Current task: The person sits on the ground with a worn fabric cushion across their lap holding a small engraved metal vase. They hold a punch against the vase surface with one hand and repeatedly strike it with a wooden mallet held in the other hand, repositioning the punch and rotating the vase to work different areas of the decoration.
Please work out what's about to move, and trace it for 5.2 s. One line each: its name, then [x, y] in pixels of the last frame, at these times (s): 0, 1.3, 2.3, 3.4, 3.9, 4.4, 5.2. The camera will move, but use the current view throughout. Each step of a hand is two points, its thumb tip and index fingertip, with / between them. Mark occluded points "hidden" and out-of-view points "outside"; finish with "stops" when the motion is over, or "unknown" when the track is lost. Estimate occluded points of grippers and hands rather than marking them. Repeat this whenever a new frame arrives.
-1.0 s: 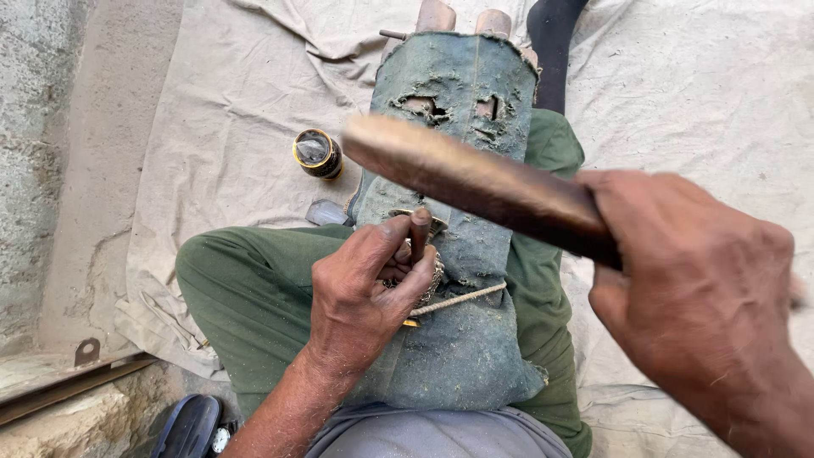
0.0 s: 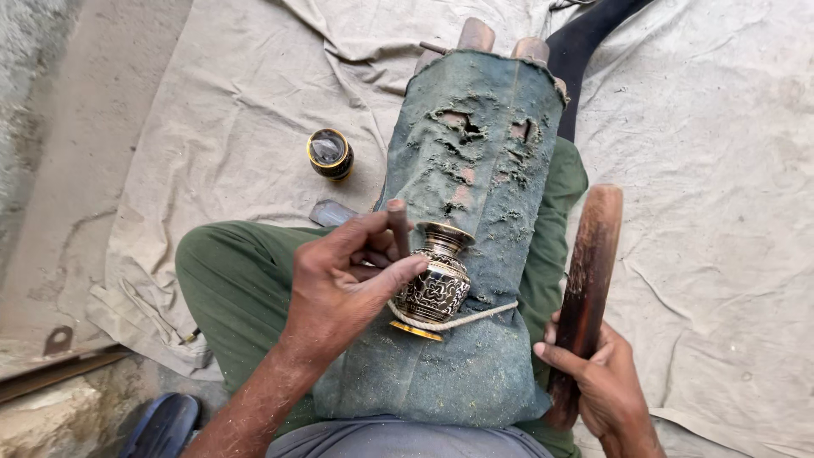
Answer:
wooden mallet stick: [585, 299] [635, 79] [609, 195] outside [797, 151] [700, 241] [813, 232]
rusty metal punch: [401, 233] [463, 228] [473, 236] [483, 235] [486, 238] [488, 243] [490, 227]
left hand: [417, 266]/[401, 217] [479, 264]/[456, 208] [483, 273]/[467, 202] [483, 274]/[489, 205] [485, 278]/[494, 207] [487, 280]/[504, 213] [488, 269]/[502, 204]
right hand: [541, 345]/[553, 318] [716, 194]/[694, 125] [715, 227]/[690, 173] [760, 260]/[768, 201] [785, 275]/[773, 238] [785, 286]/[789, 234] [744, 350]/[777, 322]

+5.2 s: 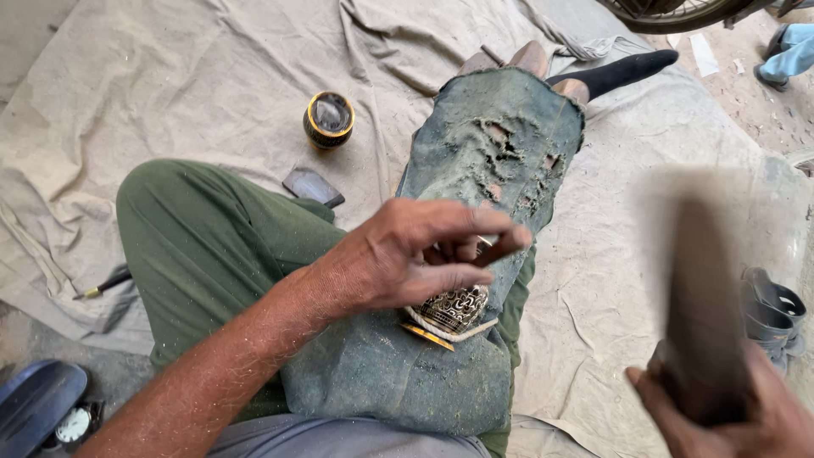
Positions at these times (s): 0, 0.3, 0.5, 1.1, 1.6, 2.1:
wooden mallet stick: [702, 305] [647, 390] [697, 309] [617, 229] [590, 225] [662, 264]
rusty metal punch: [499, 249] [497, 234] [489, 225] [508, 244] [517, 253] [527, 264]
left hand: [484, 287]/[519, 233] [486, 276]/[508, 215] [486, 267]/[499, 207] [497, 283]/[525, 217] [500, 290]/[530, 237] [507, 300]/[548, 243]
right hand: [635, 386]/[664, 368] [513, 377]/[549, 353] [610, 344]/[636, 315] [628, 302]/[639, 260] [632, 296]/[651, 263] [656, 346]/[678, 315]

